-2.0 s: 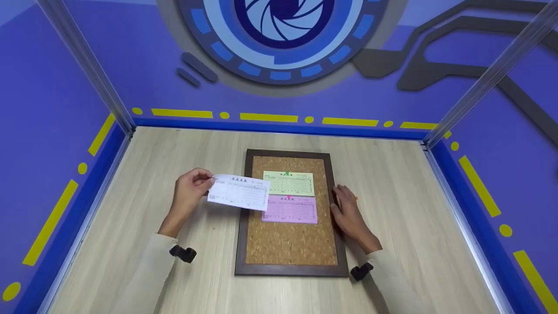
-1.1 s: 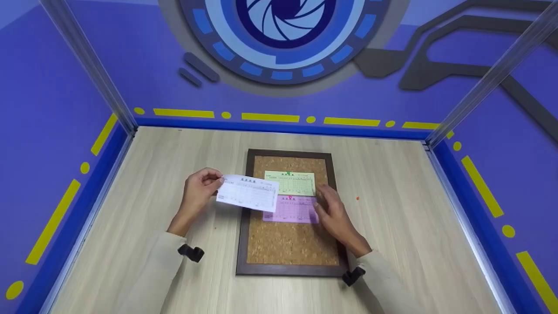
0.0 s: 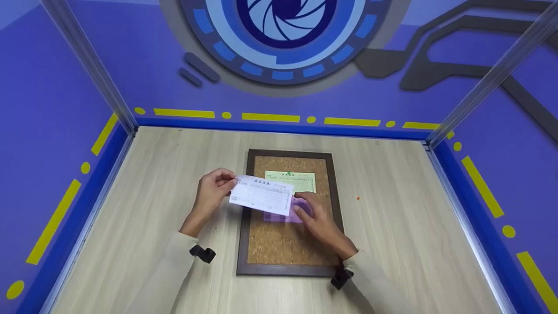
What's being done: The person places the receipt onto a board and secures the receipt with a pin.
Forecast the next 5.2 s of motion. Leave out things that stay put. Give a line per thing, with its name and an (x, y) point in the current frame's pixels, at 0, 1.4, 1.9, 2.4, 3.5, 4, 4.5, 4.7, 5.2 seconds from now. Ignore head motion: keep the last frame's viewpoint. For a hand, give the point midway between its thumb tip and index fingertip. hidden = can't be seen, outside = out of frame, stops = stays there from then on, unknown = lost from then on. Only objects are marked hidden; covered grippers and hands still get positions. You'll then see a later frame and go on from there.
white paper receipt: (262, 195) (281, 201) (286, 209) (289, 217) (293, 230) (292, 234) stops
left hand: (240, 183) (255, 193) (261, 200) (265, 209) (267, 221) (267, 224) stops
right hand: (296, 204) (310, 210) (315, 217) (319, 225) (323, 237) (323, 241) stops

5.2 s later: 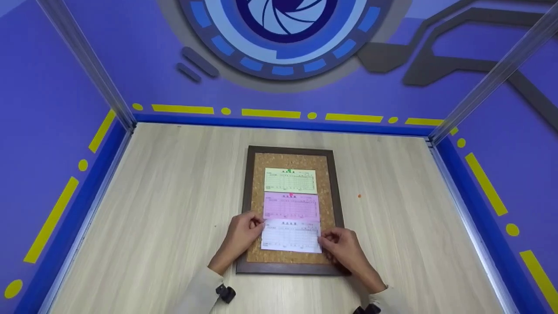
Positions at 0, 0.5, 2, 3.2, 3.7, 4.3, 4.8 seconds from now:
right hand: (322, 242) (323, 243) (324, 237) (335, 228) (337, 227) (345, 220) (354, 212)

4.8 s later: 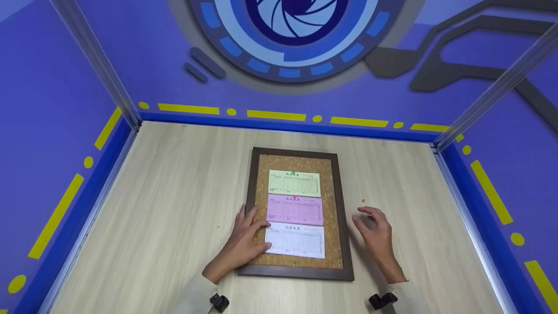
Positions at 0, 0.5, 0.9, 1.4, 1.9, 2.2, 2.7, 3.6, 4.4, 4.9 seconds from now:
right hand: (358, 216) (366, 209) (364, 209) (365, 206) (366, 202) (366, 203) (366, 204) (365, 205) (356, 211) (348, 213)

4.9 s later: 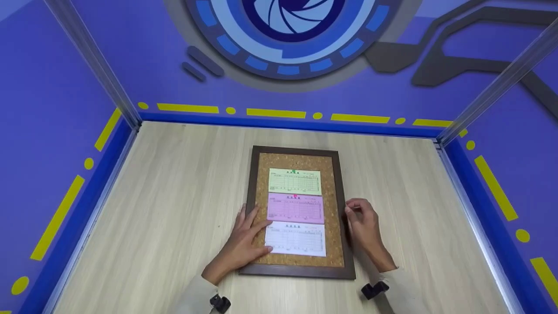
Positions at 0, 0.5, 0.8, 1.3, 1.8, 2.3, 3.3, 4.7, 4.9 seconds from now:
right hand: (349, 211) (341, 215) (337, 217) (333, 220) (329, 223) (326, 226) (313, 226) (299, 226) (299, 226)

